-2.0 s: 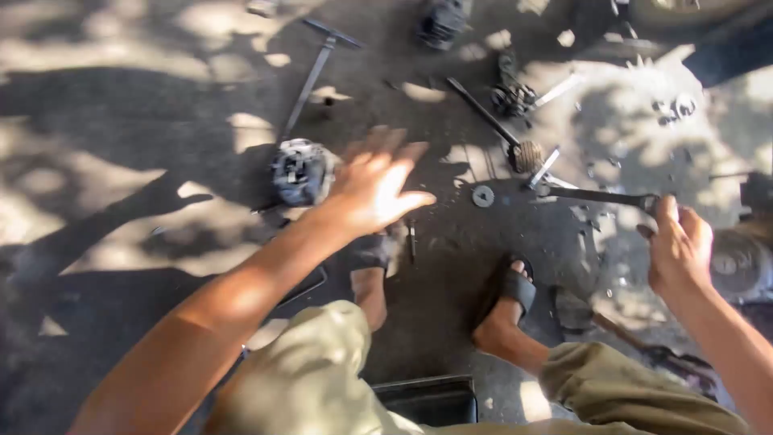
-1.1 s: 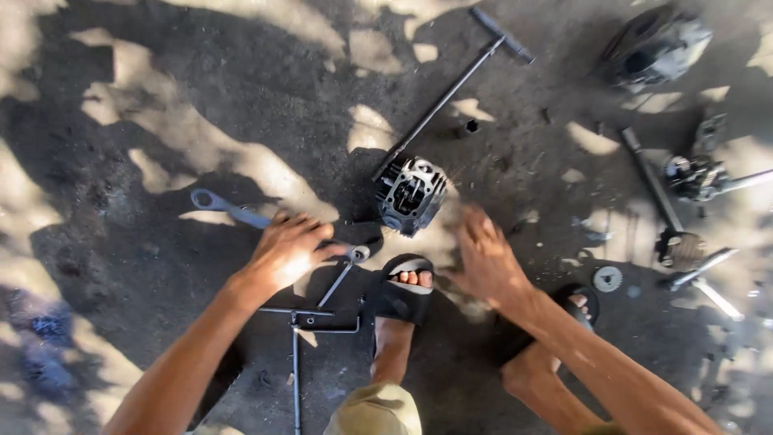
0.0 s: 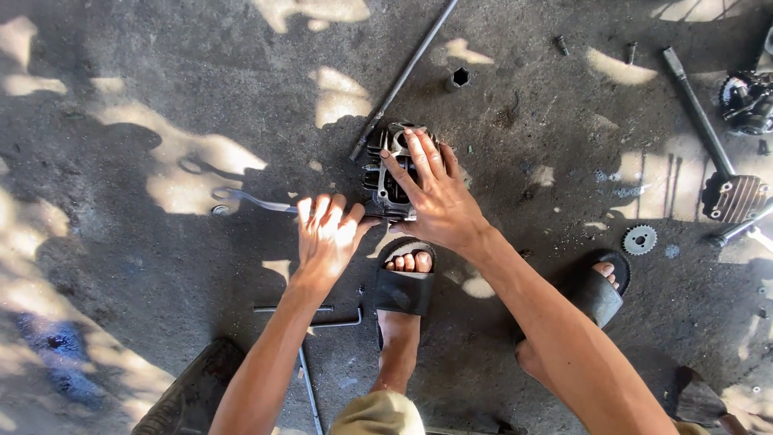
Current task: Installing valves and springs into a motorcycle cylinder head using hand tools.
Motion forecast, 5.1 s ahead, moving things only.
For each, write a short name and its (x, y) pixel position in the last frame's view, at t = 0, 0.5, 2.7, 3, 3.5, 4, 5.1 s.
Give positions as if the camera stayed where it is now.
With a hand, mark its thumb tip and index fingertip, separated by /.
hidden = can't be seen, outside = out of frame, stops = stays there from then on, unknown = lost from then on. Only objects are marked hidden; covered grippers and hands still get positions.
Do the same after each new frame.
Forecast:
long double-ended ring wrench: (304, 210) (311, 222) (311, 222) (310, 216) (255, 238) stops
left hand: (372, 220)/(359, 213) (292, 169)/(189, 82) (360, 203)/(342, 173) (376, 237)/(359, 225) (415, 222)/(389, 208) (419, 224)/(393, 221) (417, 225)/(393, 217)
right hand: (397, 234)/(381, 154) (394, 237)/(380, 159) (403, 227)/(399, 153) (415, 234)/(398, 156) (420, 225)/(410, 153) stops

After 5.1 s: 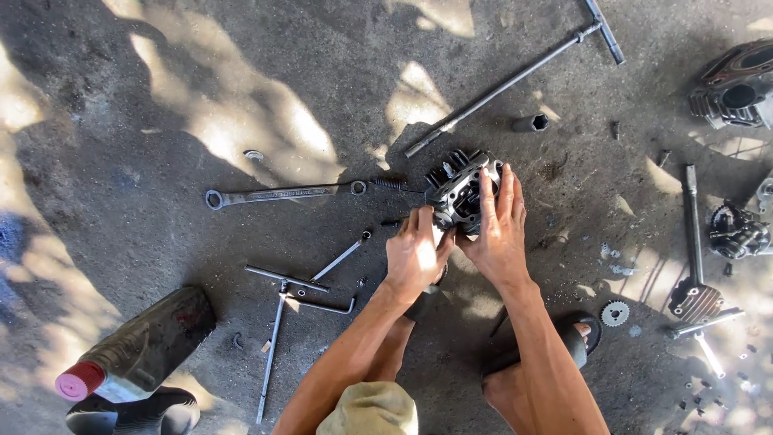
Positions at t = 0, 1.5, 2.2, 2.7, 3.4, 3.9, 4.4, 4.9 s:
finned motorcycle cylinder head: (465, 192) (460, 190) (462, 191) (467, 193) outside outside outside outside
round metal valve cap: (441, 221) (433, 220) (402, 212) (375, 137) stops
left hand: (453, 233)/(432, 218) (453, 230)/(428, 219) (401, 210)/(412, 216) (429, 178)/(418, 161) outside unknown
right hand: (456, 232)/(483, 170) (457, 236)/(479, 171) (455, 236)/(481, 170) (478, 207)/(490, 207) outside unknown

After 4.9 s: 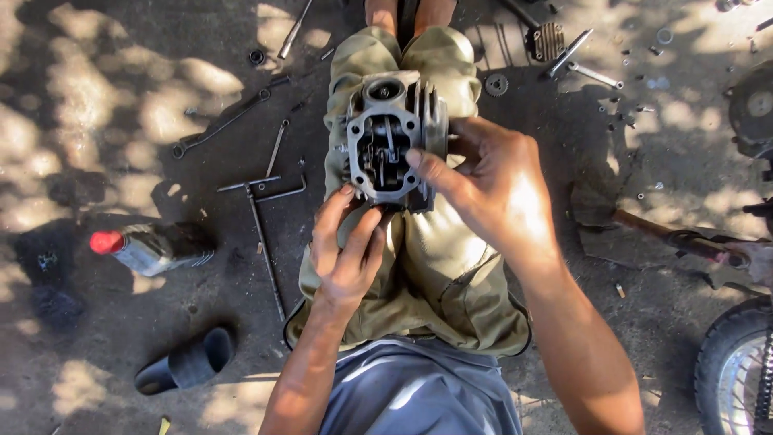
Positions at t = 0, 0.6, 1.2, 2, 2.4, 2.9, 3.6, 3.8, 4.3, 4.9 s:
finned motorcycle cylinder head: (391, 143) (387, 124) (404, 127) (416, 80) (424, 83) (412, 84) (414, 83) (413, 84) (414, 82) (410, 89)
left hand: (374, 221)/(373, 213) (386, 177)/(388, 178) (388, 188)/(387, 184) (410, 77)/(419, 38) (408, 57)/(414, 31) (405, 54)/(406, 29) (402, 53)/(403, 30) (399, 53)/(401, 30) (402, 45)/(399, 24) (398, 69)/(396, 37)
right hand: (408, 155)/(415, 149) (416, 112)/(447, 137) (396, 191)/(406, 155) (434, 91)/(425, 46) (437, 72)/(419, 37) (434, 64)/(415, 28) (430, 72)/(412, 32) (428, 71)/(412, 31) (428, 56)/(417, 28) (420, 85)/(413, 39)

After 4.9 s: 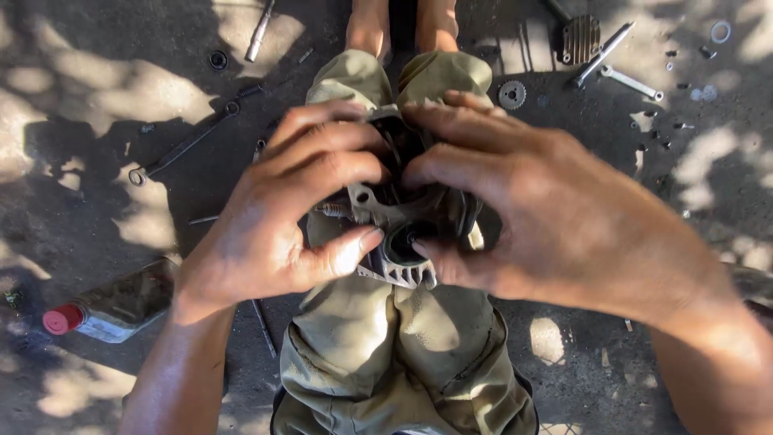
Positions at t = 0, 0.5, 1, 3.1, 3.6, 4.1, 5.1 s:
finned motorcycle cylinder head: (405, 199) (397, 231) (397, 236) (325, 267) hidden hidden (351, 279)
left hand: (386, 237)/(383, 178) (368, 315)/(374, 249) (361, 320)/(363, 256) unknown
right hand: (418, 262)/(408, 178) (403, 328)/(401, 268) (388, 334)/(402, 277) (505, 263)/(491, 247) (467, 282)/(467, 285) (463, 320)/(463, 321) (390, 365)/(407, 313)

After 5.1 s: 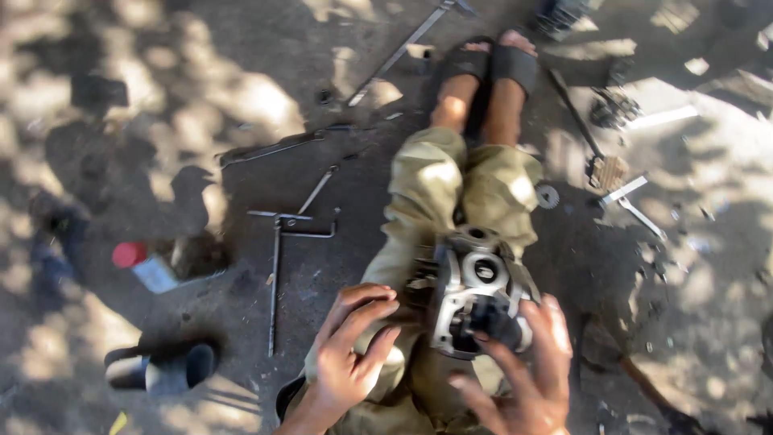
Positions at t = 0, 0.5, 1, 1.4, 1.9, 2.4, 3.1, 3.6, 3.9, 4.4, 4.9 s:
finned motorcycle cylinder head: (477, 294) (507, 295) (526, 296) (537, 297) (501, 308) (501, 308) (500, 313) (487, 309) (490, 302) (517, 254) (522, 214)
left hand: (391, 322)/(391, 307) (340, 257)/(337, 250) (395, 132)/(390, 123) (408, 120)/(406, 120) (356, 298)/(365, 290) (382, 289)/(398, 290) (302, 311)/(307, 299) (438, 341)/(444, 296) (464, 319)/(473, 282) (511, 196)/(513, 187) (505, 175)/(495, 184)

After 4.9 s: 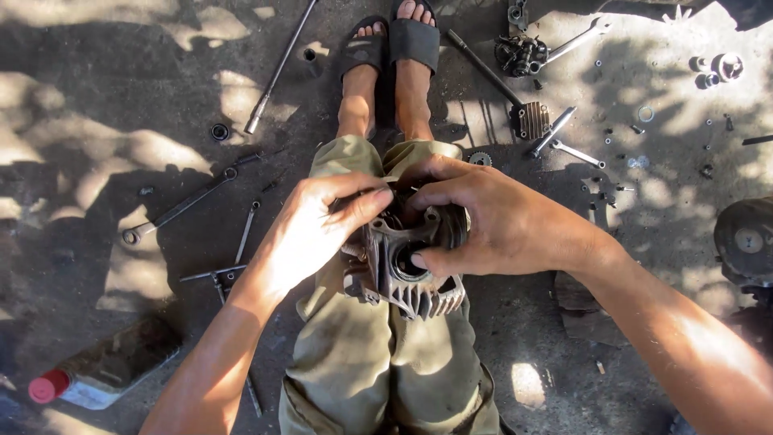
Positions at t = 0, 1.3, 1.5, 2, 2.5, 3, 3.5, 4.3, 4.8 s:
finned motorcycle cylinder head: (408, 248) (434, 243) (433, 242) (431, 242) (433, 245) (420, 272) (403, 299) (386, 316) (383, 318)
left hand: (387, 198)/(386, 206) (399, 218)/(405, 216) (400, 217)/(407, 215) (398, 217)/(407, 214) (404, 229)/(411, 226) (413, 331)/(419, 309) (391, 344)/(373, 295) (358, 380)/(354, 352) (331, 400)/(333, 383)
right hand: (412, 261)/(398, 232) (437, 272)/(420, 237) (437, 269)/(419, 237) (436, 271)/(418, 235) (439, 288)/(422, 239) (445, 347)/(433, 319) (423, 401)/(421, 342) (431, 365)/(428, 336) (423, 374)/(427, 342)

